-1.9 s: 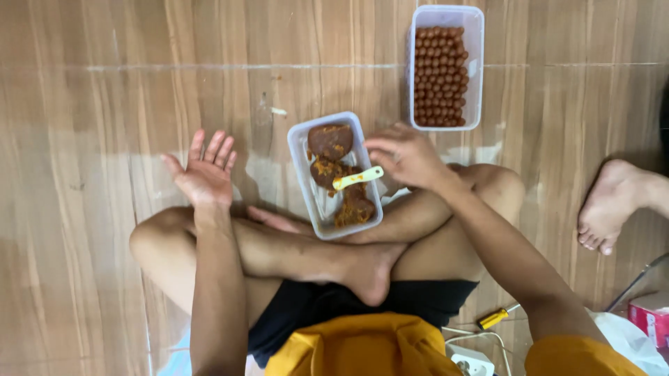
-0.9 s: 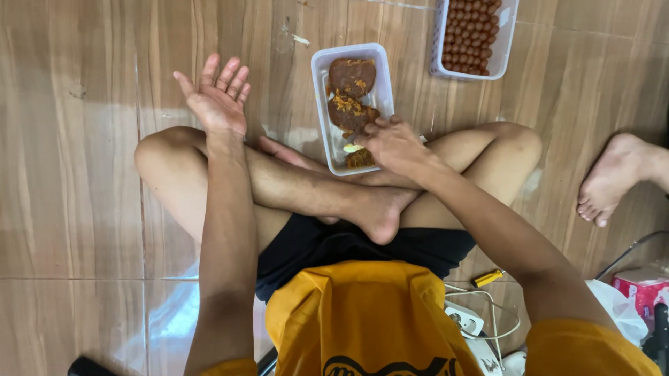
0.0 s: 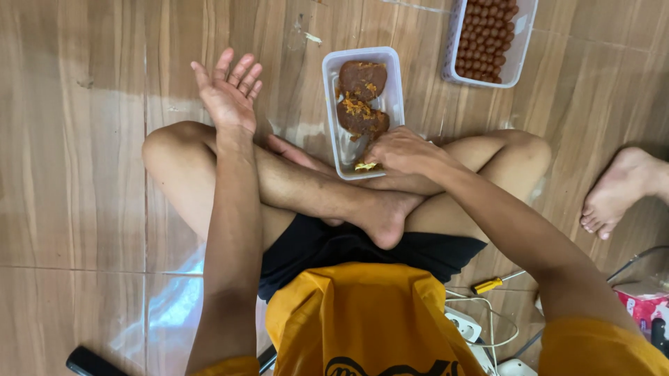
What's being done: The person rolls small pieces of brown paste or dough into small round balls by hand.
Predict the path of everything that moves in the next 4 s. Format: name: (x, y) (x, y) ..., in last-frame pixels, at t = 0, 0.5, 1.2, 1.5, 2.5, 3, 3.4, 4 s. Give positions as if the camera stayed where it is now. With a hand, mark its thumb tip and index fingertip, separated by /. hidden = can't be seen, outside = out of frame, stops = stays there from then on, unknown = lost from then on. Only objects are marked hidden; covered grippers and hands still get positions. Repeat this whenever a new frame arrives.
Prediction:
small pale yellow measuring spoon: (367, 165) (372, 143) (378, 131) (390, 136) (392, 130) (392, 136) (389, 143) (394, 140)
small piece of brown dough: hidden (360, 142) (371, 126) (382, 131) (386, 127) (386, 133) (382, 139) (392, 132)
right hand: (379, 165)/(367, 161) (380, 144)/(375, 149) (381, 132)/(375, 145) (371, 142)/(378, 146) (383, 132)/(387, 150) (383, 137)/(396, 157) (378, 152)/(380, 160) (405, 127)/(385, 163)

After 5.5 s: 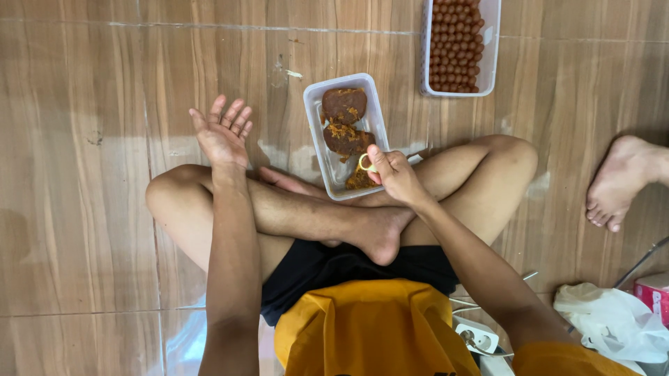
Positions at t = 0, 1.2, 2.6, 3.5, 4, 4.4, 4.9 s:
small pale yellow measuring spoon: (370, 166) (380, 157) (373, 133) (354, 144) (371, 151) (393, 161) (393, 161)
small piece of brown dough: (366, 162) (380, 154) (337, 157) (305, 163) hidden hidden hidden
left hand: (189, 111)/(225, 96) (188, 111)/(223, 96) (312, 118)/(338, 103) (275, 131)/(301, 110) (357, 157)/(339, 110) (401, 175)/(384, 121) (438, 220)/(445, 160)
right hand: (370, 150)/(381, 180) (386, 158)/(391, 175) (346, 172)/(374, 144) (356, 167)/(360, 141) (427, 144)/(381, 92) (427, 149)/(361, 126) (445, 170)/(375, 131)

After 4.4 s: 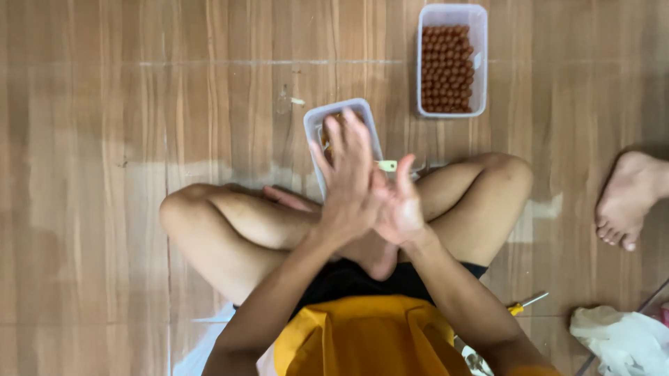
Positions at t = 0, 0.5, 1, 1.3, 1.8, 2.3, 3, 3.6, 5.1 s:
left hand: (395, 182)/(375, 133) (435, 226)/(435, 166) (440, 240)/(448, 170) (427, 205)/(405, 148) (446, 293)/(487, 248) (438, 297)/(480, 253) (366, 285)/(390, 235) (448, 313)/(497, 266) (451, 307)/(496, 248)
right hand: (420, 158)/(360, 141) (436, 175)/(373, 144) (440, 167)/(379, 142) (430, 183)/(383, 155) (426, 176)/(367, 151) (416, 166)/(342, 165) (425, 202)/(356, 165) (439, 166)/(370, 156) (429, 169)/(346, 167)

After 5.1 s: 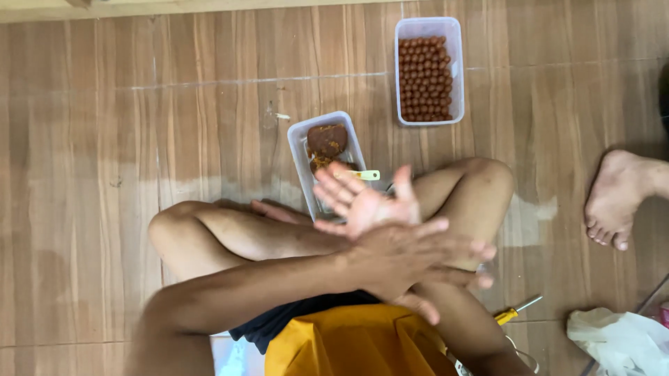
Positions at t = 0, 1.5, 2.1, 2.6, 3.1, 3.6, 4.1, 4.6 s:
left hand: (436, 307)/(475, 243) (426, 254)/(455, 212) (429, 250)/(454, 183) (441, 283)/(475, 236) (428, 255)/(444, 197) (431, 266)/(442, 209) (363, 193)/(355, 136) (251, 143)/(286, 131)
right hand: (407, 171)/(327, 173) (423, 174)/(353, 163) (408, 183)/(346, 179) (414, 187)/(359, 169) (415, 199)/(369, 171) (391, 205)/(321, 195) (402, 179)/(337, 183) (367, 216)/(345, 179)

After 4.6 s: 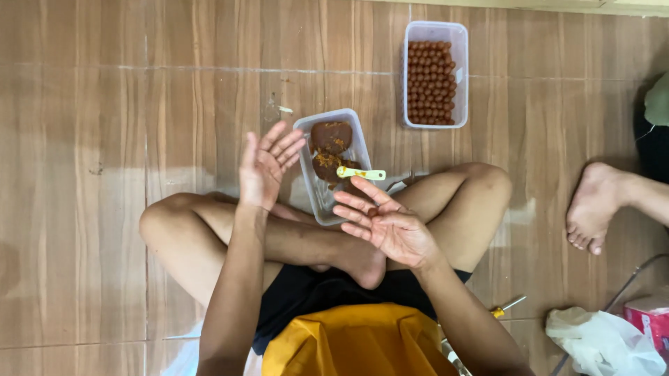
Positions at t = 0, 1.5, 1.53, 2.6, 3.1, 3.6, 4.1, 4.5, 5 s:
small pale yellow measuring spoon: (361, 172) (361, 172) (361, 172) (361, 172) (351, 169) (339, 185) (339, 206) (341, 210) (347, 194)
left hand: (251, 135)/(286, 124) (233, 153)/(264, 140) (233, 153)/(263, 140) (243, 146)/(270, 138) (240, 147)/(266, 138) (238, 147)/(263, 138) (242, 147)/(264, 139) stops
right hand: (375, 220)/(351, 180) (461, 111)/(456, 107) (461, 109)/(456, 102) (464, 55)/(459, 42) (356, 181)/(356, 168) (355, 186)/(351, 181) (347, 206)/(356, 208) (348, 208)/(355, 209) (360, 194)/(352, 198)

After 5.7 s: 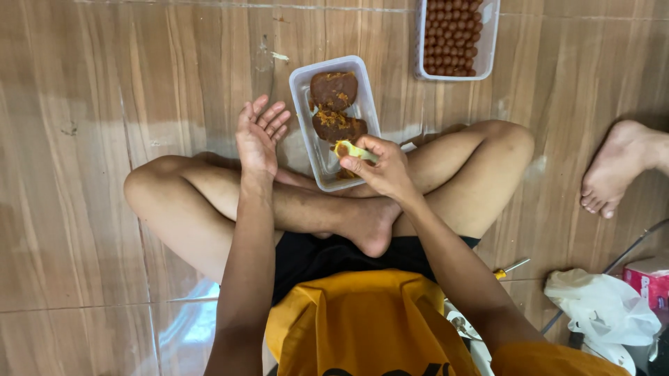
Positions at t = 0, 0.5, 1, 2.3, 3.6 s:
small pale yellow measuring spoon: (356, 151) (362, 150) (360, 151) (379, 162) (373, 160)
small piece of brown dough: (343, 149) (357, 148) (352, 144) (375, 160) (369, 154)
right hand: (344, 158)/(354, 163) (364, 142)/(365, 160) (350, 158)/(353, 159) (363, 162)/(379, 182) (388, 147)/(372, 179)

